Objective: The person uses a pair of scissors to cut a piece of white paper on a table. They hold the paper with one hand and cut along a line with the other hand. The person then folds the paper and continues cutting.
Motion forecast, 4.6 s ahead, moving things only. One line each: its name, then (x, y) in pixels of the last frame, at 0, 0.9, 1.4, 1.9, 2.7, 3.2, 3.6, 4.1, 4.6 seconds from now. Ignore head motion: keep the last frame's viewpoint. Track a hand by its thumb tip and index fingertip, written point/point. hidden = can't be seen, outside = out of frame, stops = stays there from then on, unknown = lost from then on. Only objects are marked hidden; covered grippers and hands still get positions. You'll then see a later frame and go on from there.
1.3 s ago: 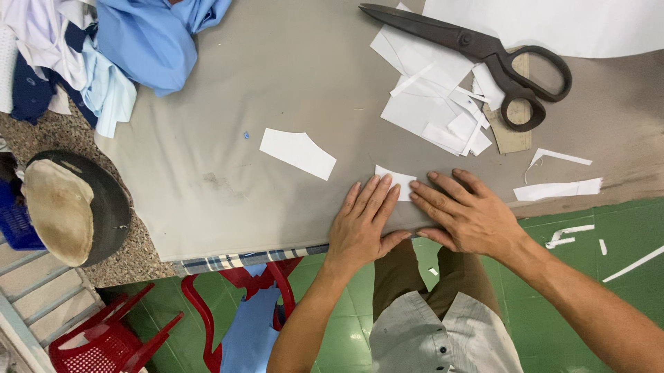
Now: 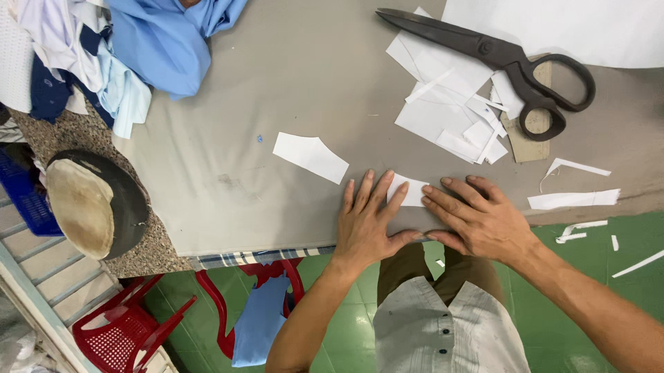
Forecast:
large black scissors: (496, 51) (496, 51) (496, 51) (496, 51) (496, 51) (496, 51) (496, 51) (497, 58) (534, 89)
small white paper pattern piece: (409, 191) (410, 194) (410, 196) (409, 192) (407, 190) (407, 192) (433, 204) (458, 210) (410, 204)
left hand: (422, 233)/(409, 184) (413, 242)/(409, 191) (411, 235)/(409, 191) (409, 231)/(409, 189) (410, 232)/(408, 188) (413, 239)/(406, 194) (399, 238)/(393, 238) (462, 206)/(444, 214) (460, 245)/(438, 195)
right hand: (426, 231)/(424, 199) (428, 236)/(424, 203) (434, 237)/(427, 206) (434, 236)/(424, 207) (429, 237)/(419, 206) (431, 241)/(420, 210) (450, 258)/(444, 221) (554, 123)/(550, 96) (568, 155)/(574, 98)

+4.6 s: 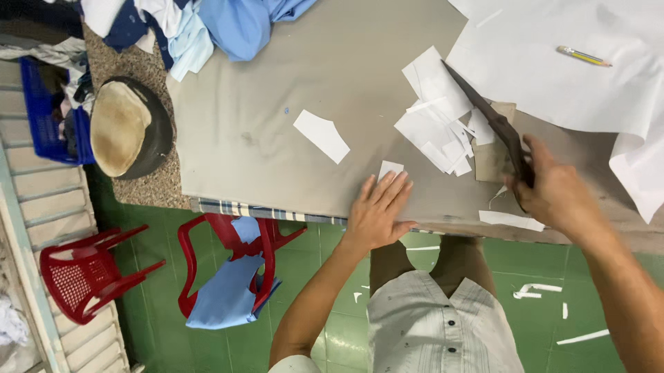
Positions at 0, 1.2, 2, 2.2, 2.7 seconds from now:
large black scissors: (501, 126) (431, 276) (421, 261) stops
left hand: (417, 223)/(411, 184) (390, 218)/(391, 179) stops
right hand: (511, 176)/(525, 138) (425, 313)/(423, 309) (413, 294)/(414, 289) stops

